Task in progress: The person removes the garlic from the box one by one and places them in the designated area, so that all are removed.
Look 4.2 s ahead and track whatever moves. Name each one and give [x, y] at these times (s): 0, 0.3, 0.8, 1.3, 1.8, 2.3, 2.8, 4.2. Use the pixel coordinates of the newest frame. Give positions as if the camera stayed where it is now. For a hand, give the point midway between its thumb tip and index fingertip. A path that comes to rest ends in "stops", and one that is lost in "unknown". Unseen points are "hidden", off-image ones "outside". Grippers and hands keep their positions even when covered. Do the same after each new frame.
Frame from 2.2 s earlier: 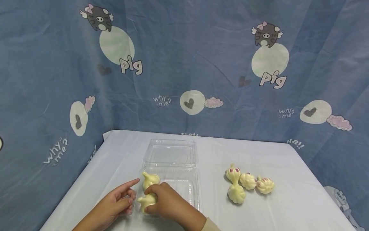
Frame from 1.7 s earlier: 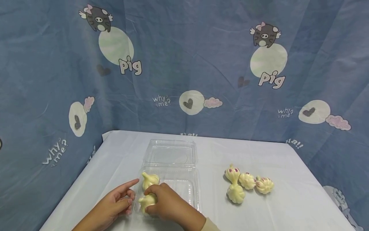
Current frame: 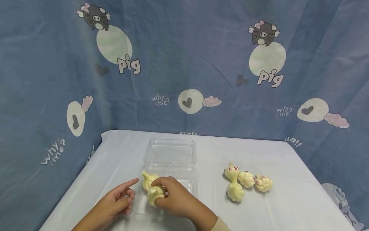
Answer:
pale garlic bulb: [156, 196] [162, 194] [165, 195] [170, 192] [180, 188] [191, 185] [203, 183] [226, 181]
right hand: [146, 194] [152, 192] [156, 192] [161, 189] [170, 183] [181, 181] [193, 179] [216, 176]

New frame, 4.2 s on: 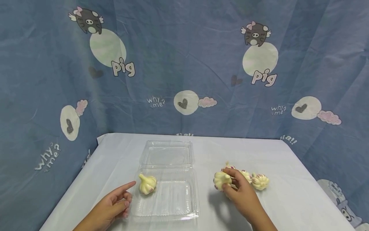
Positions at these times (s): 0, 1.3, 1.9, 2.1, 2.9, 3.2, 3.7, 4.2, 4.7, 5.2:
pale garlic bulb: [223, 181] [250, 186] [248, 190] [248, 191] [246, 193] stops
right hand: [213, 176] [240, 179] [238, 184] [237, 185] [241, 183] [240, 180] [209, 185] [178, 198] [163, 198] [148, 197]

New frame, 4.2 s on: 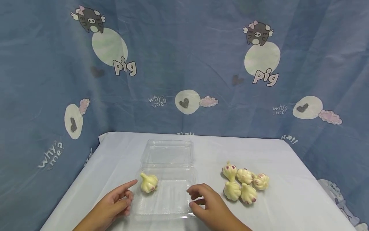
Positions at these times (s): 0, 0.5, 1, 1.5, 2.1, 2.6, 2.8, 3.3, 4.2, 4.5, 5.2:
pale garlic bulb: [149, 183] [149, 183] [149, 183] [149, 183] [149, 183] [147, 185] [148, 191] [148, 196] [148, 192] [152, 187] [169, 181]
right hand: [179, 196] [164, 197] [149, 195] [143, 185] [140, 183] [138, 188] [137, 192] [137, 197] [139, 191] [143, 186] [159, 179]

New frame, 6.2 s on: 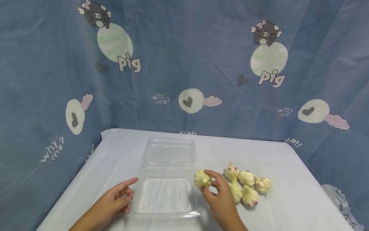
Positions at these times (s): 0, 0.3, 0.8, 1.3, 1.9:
pale garlic bulb: [202, 179] [217, 176] [232, 175] [251, 180] hidden
right hand: [193, 177] [208, 175] [223, 174] [244, 178] unknown

